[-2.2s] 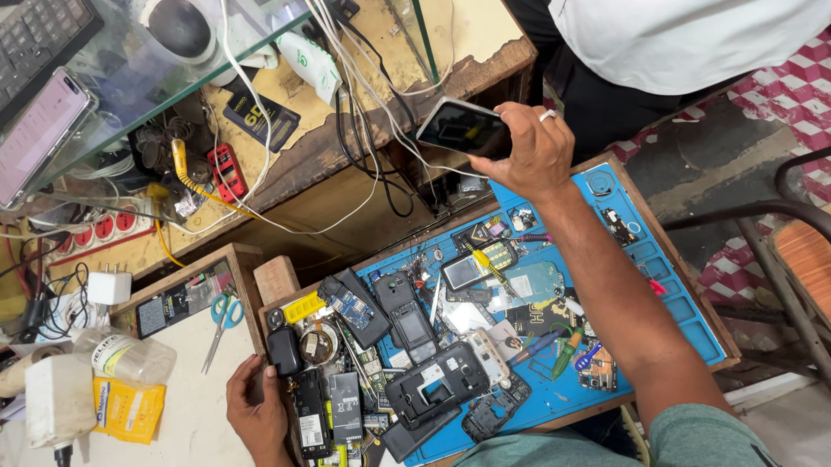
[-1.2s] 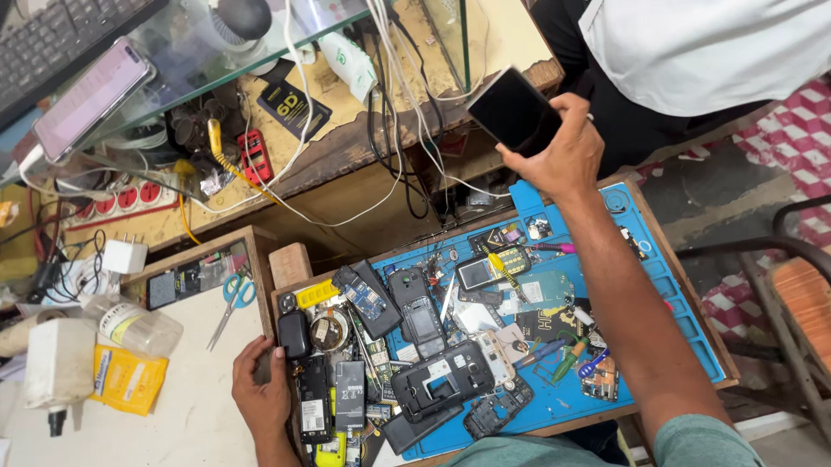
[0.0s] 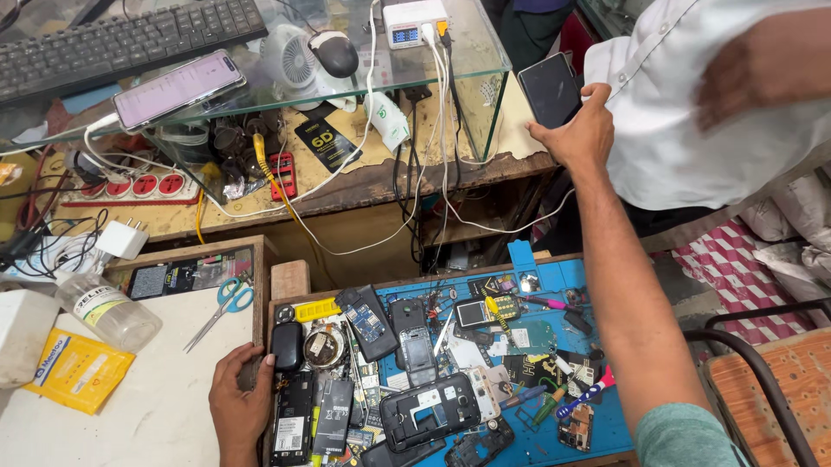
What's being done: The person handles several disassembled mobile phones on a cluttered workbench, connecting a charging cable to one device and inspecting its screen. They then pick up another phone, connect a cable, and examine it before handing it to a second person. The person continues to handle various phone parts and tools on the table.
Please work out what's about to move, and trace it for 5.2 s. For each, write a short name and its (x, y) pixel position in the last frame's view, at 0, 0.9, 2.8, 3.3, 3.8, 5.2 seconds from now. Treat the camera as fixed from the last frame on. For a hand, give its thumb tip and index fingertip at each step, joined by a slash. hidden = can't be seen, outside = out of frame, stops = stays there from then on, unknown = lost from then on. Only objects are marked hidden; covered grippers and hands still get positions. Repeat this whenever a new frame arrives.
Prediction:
black smartphone: (551, 90) (549, 55) hidden hidden hidden hidden
black phone housing: (430, 411) (430, 411) (430, 411) (424, 412) (450, 380) (453, 362)
left hand: (269, 356)/(260, 349) (272, 355)/(262, 348) (287, 359)/(275, 349) (346, 392)/(331, 362) outside/(161, 425) (470, 394)/(459, 344)
right hand: (530, 126)/(587, 91) (532, 81)/(581, 55) unknown

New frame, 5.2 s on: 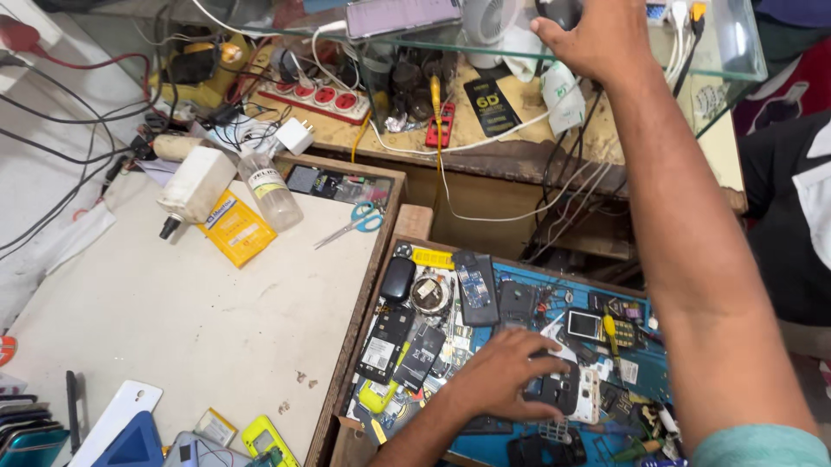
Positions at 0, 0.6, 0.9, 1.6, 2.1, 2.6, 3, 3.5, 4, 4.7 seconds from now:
left hand: (559, 423)/(566, 371) (549, 430)/(559, 378) (552, 431)/(560, 376) (548, 442)/(563, 377) (548, 432)/(562, 374) (546, 427)/(564, 374) stops

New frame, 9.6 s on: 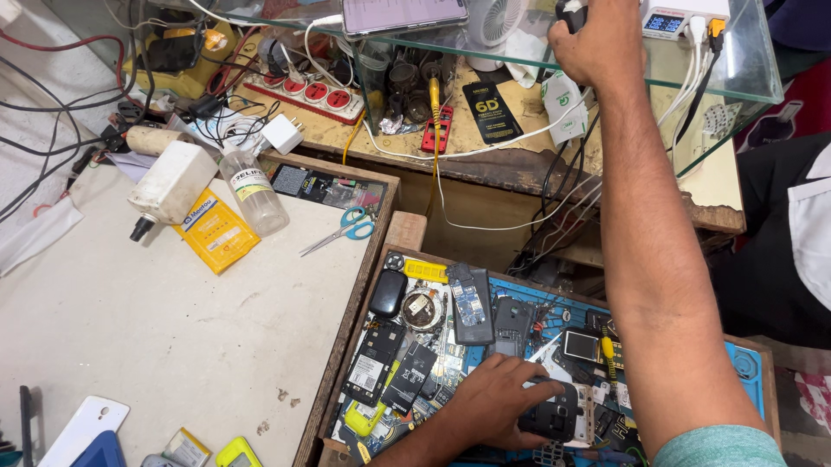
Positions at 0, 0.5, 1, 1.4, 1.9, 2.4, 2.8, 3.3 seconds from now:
right hand: (559, 30)/outside (558, 27)/(578, 4) (557, 29)/(576, 4) (557, 32)/(577, 2) (558, 32)/(579, 4) (562, 30)/(582, 14) (561, 33)/(586, 24) (562, 31)/(589, 19)

